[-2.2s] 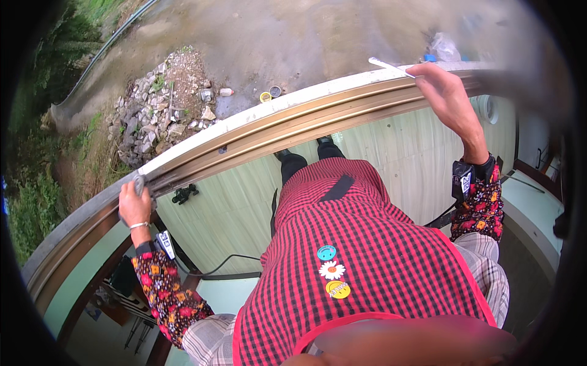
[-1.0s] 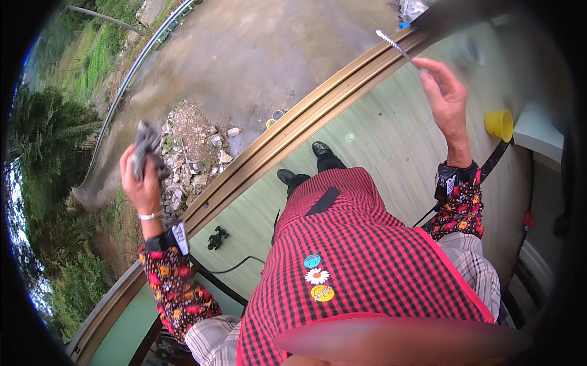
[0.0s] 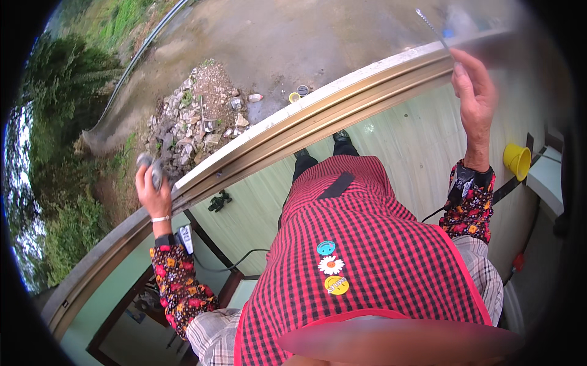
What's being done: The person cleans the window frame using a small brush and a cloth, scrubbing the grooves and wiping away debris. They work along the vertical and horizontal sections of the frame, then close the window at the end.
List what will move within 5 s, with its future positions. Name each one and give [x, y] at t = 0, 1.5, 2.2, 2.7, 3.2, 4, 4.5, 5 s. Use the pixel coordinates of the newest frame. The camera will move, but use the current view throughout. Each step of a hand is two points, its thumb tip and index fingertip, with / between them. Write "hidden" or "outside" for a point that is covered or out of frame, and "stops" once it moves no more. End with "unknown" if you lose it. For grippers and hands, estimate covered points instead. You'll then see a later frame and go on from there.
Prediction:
gray cleaning cloth: [151, 170] [242, 223] [222, 235] [209, 250] [231, 229] [236, 221] [234, 212] [231, 210]
thin silver cleaning tool (small brush): [435, 31] [215, 211] [203, 217] [221, 202] [216, 213] [221, 197] [252, 190] [235, 188]
left hand: [165, 175]/[156, 165] [240, 228]/[239, 220] [224, 237]/[218, 228] [209, 254]/[202, 243] [244, 243]/[228, 227] [240, 232]/[231, 218] [236, 221]/[226, 203] [237, 219]/[222, 202]
right hand: [454, 67]/[449, 48] [226, 206]/[220, 203] [210, 212]/[209, 209] [232, 196]/[223, 192] [231, 208]/[222, 205] [234, 193]/[232, 190] [266, 187]/[263, 183] [247, 187]/[245, 184]

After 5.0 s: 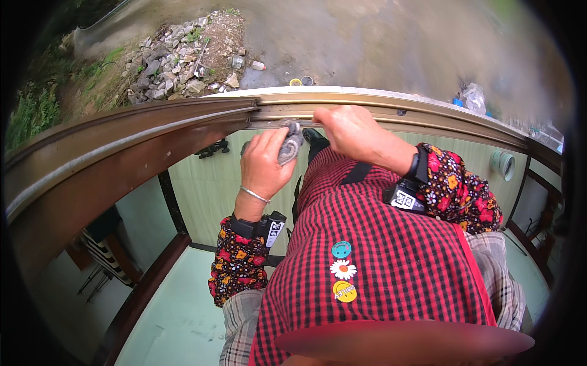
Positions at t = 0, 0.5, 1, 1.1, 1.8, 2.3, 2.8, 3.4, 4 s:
gray cleaning cloth: [290, 143] [304, 131] [325, 133] [327, 131] [341, 127] [285, 121] [351, 127] [235, 92] [270, 120]
thin silver cleaning tool (small brush): [307, 122] [346, 112] [350, 122] [356, 119] [365, 112] [284, 103] [379, 114] [322, 72] [413, 94]
left hand: [288, 156]/[287, 128] [300, 152]/[305, 121] [318, 144]/[322, 122] [321, 143]/[324, 123] [333, 144]/[339, 120] [286, 135]/[281, 111] [345, 143]/[355, 118] [246, 111]/[241, 87] [269, 138]/[274, 121]
right hand: [326, 126]/[321, 123] [373, 116]/[366, 110] [373, 129]/[369, 123] [376, 129]/[373, 125] [384, 118]/[379, 113] [299, 109]/[295, 104] [397, 116]/[391, 113] [353, 91]/[344, 79] [429, 117]/[424, 103]

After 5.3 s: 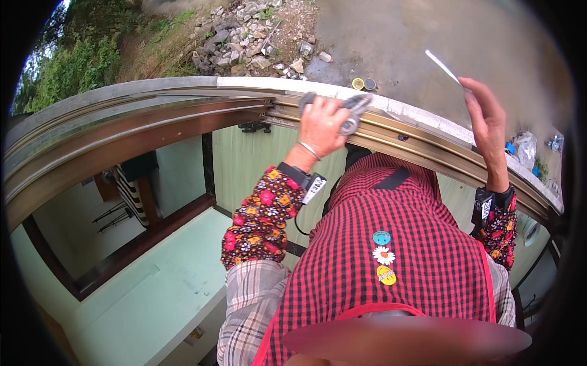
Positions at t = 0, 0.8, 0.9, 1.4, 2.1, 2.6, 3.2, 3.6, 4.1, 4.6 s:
gray cleaning cloth: [349, 112] [334, 193] [337, 192] [341, 189] [335, 148] [327, 134] [316, 101] [311, 117] [335, 118] [319, 112]
thin silver cleaning tool (small brush): [445, 70] [361, 122] [365, 123] [389, 105] [412, 96] [415, 90] [365, 91] [316, 96] [321, 90] [316, 89]
left hand: [342, 131]/[346, 117] [334, 203]/[331, 189] [334, 202]/[331, 188] [337, 202]/[339, 187] [337, 166]/[340, 136] [322, 153]/[325, 118] [316, 132]/[312, 99] [320, 138]/[302, 109] [347, 131]/[327, 101] [337, 122]/[313, 98]
right hand: [467, 95]/[460, 79] [383, 127]/[377, 121] [384, 127]/[378, 120] [418, 122]/[409, 109] [440, 120]/[433, 101] [441, 119]/[436, 99] [406, 116]/[394, 99] [338, 111]/[337, 104] [340, 101]/[341, 95] [336, 96]/[333, 92]

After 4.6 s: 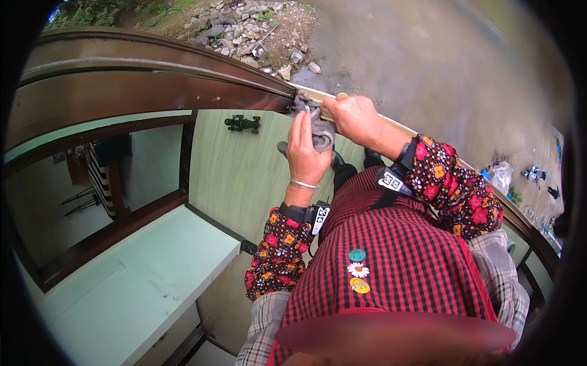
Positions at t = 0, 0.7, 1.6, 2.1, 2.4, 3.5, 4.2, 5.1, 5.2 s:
gray cleaning cloth: [317, 126] [331, 142] [339, 141] [348, 157] [356, 160] [356, 162] [356, 181] [353, 187] [352, 185]
thin silver cleaning tool (small brush): [317, 103] hidden [343, 123] [327, 116] [321, 111] [299, 93] [379, 146] [402, 123] [415, 112]
left hand: [333, 139]/[314, 112] [344, 148]/[329, 125] [344, 142]/[324, 119] [356, 155]/[345, 136] [357, 160]/[348, 139] [360, 160]/[356, 138] [344, 197]/[354, 175] [343, 204]/[355, 180] [344, 202]/[357, 175]
right hand: [335, 114]/[334, 108] [333, 119]/[333, 112] [357, 132]/[352, 124] [354, 137]/[352, 129] [356, 138]/[357, 131] [330, 111]/[329, 108] [400, 156]/[394, 150] [429, 128]/[420, 118] [438, 129]/[430, 120]

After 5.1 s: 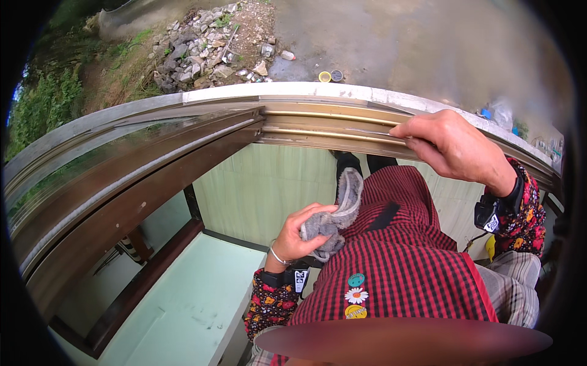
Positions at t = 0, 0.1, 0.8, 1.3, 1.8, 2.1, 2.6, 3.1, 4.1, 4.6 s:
gray cleaning cloth: [334, 217] [330, 221] [316, 118] [368, 75] [434, 29] [466, 105] outside [482, 105] [517, 123] [434, 78]
thin silver cleaning tool (small brush): [374, 134] [391, 111] [483, 88] [504, 100] [518, 119] [510, 140] [506, 172] [495, 193] [477, 223] [485, 196]
left hand: [326, 238]/[335, 209] [325, 241]/[332, 208] [319, 133]/[317, 123] [363, 72]/[373, 59] [431, 29]/[434, 24] [450, 111]/[460, 105] outside [469, 104]/[479, 104] [510, 123]/[515, 121] [413, 78]/[436, 83]
right hand: [413, 130]/[399, 120] [427, 127]/[413, 116] [497, 127]/[494, 105] [508, 140]/[510, 118] [514, 154]/[519, 136] [505, 171]/[512, 155] [492, 193]/[501, 182] [482, 210]/[491, 203] [464, 232]/[472, 228] [472, 211]/[481, 204]

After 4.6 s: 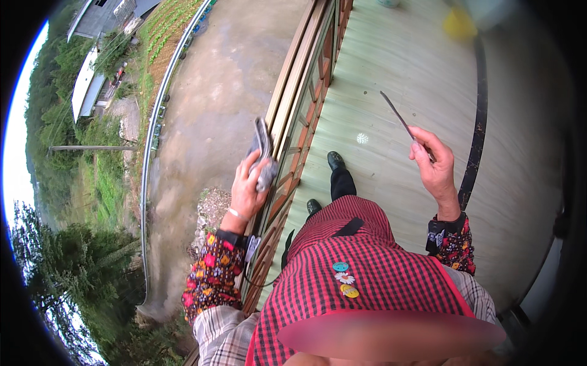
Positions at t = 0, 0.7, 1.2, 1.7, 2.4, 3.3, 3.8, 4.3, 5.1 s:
gray cleaning cloth: [264, 160] [270, 299] [287, 331] [285, 316] [259, 269] [252, 261] [251, 266] [244, 291] [239, 293]
thin silver cleaning tool (small brush): [400, 118] [218, 142] [146, 341] [136, 317] hidden hidden hidden hidden hidden
brown-framed sliding glass window: outside outside outside outside [187, 344] [193, 284] [197, 269] [188, 260] [179, 224]
left hand: [263, 183]/[267, 161] [273, 302]/[253, 299] [292, 331]/[272, 335] [288, 316]/[268, 318] [268, 269]/[244, 272] [258, 262]/[243, 265] [256, 269]/[243, 272] [247, 293]/[235, 300] [236, 291]/[225, 311]
right hand: [415, 145]/[409, 128] [234, 185]/[249, 185] [163, 349]/[172, 348] [155, 326]/[168, 326] [137, 257]/[146, 266] [154, 153]/[166, 181] [178, 126]/[190, 154] [192, 123]/[199, 132] [205, 52]/[220, 57]

